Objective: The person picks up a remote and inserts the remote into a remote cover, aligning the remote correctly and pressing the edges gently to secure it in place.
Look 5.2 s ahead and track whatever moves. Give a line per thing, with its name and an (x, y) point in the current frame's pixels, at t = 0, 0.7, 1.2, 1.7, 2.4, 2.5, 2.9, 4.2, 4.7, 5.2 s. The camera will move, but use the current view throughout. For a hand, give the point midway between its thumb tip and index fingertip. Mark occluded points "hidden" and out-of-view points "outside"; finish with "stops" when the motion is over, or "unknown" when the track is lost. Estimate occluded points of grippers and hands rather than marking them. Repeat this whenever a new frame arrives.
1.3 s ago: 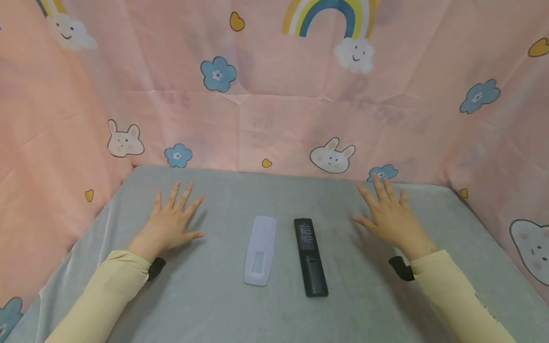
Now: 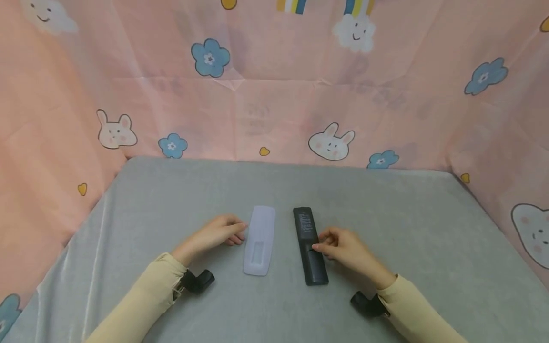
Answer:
black remote control: (311, 246) (308, 245) (307, 245) (310, 245) (317, 232) (316, 231) (316, 229) (320, 230) (321, 234) (306, 247)
translucent lilac remote cover: (259, 240) (265, 242) (265, 243) (264, 243) (244, 215) (239, 212) (241, 214) (243, 216) (267, 209) (260, 203)
left hand: (254, 225) (263, 237) (264, 240) (263, 239) (247, 208) (243, 203) (246, 207) (247, 200) (265, 193) (261, 192)
right hand: (322, 241) (316, 246) (316, 247) (319, 244) (329, 237) (328, 238) (326, 235) (328, 229) (325, 231) (310, 248)

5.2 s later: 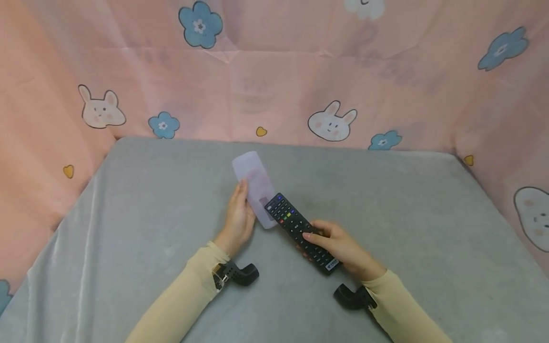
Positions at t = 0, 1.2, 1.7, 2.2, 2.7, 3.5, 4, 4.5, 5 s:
black remote control: (304, 233) (302, 245) (303, 239) (296, 250) (291, 253) (300, 242) (306, 235) stops
translucent lilac remote cover: (256, 189) (272, 202) (269, 200) (264, 194) (263, 194) (262, 191) (261, 189) stops
left hand: (257, 176) (286, 195) (278, 192) (273, 181) (271, 182) (268, 186) (279, 185) stops
right hand: (308, 234) (307, 244) (308, 241) (300, 250) (295, 253) (305, 240) (315, 234) stops

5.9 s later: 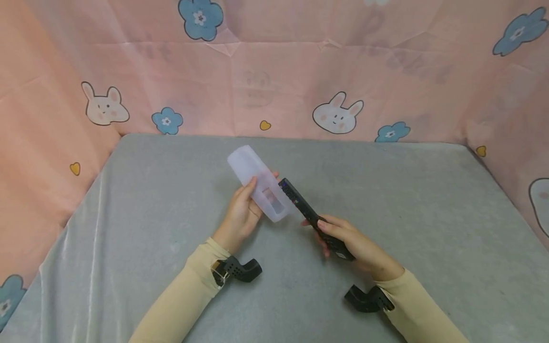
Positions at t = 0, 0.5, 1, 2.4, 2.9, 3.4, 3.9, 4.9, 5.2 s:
black remote control: (316, 220) (310, 227) (304, 237) (308, 237) (307, 231) (335, 223) (314, 232) (311, 233) (315, 225)
left hand: (270, 174) (272, 175) (277, 175) (281, 180) (277, 179) (274, 178) (277, 181) (284, 185) (283, 185)
right hand: (317, 222) (315, 234) (309, 242) (312, 241) (314, 234) (356, 210) (326, 234) (322, 235) (328, 229)

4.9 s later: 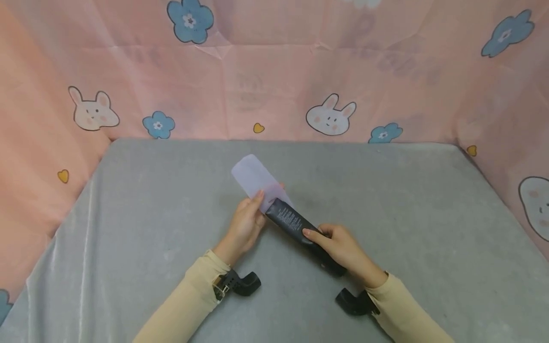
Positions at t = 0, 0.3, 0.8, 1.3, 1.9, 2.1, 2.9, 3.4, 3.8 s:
black remote control: (305, 236) (310, 229) (310, 226) (311, 227) (313, 223) (316, 224) (326, 215) (325, 218) (327, 220)
translucent lilac remote cover: (262, 187) (260, 189) (262, 190) (265, 192) (266, 189) (269, 190) (313, 170) (307, 177) (309, 182)
left hand: (278, 188) (277, 189) (277, 190) (285, 196) (285, 202) (285, 204) (280, 196) (288, 189) (303, 176)
right hand: (317, 238) (322, 232) (326, 230) (324, 230) (323, 230) (327, 228) (335, 217) (341, 220) (340, 222)

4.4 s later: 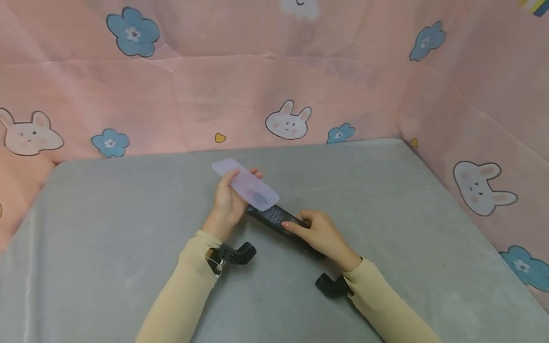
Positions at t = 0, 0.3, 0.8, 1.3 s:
black remote control: (287, 227) (278, 236) (274, 235) (282, 225)
translucent lilac remote cover: (245, 184) (222, 179) (234, 173) (237, 176)
left hand: (248, 167) (222, 158) (236, 167) (250, 173)
right hand: (298, 229) (290, 236) (286, 237) (292, 228)

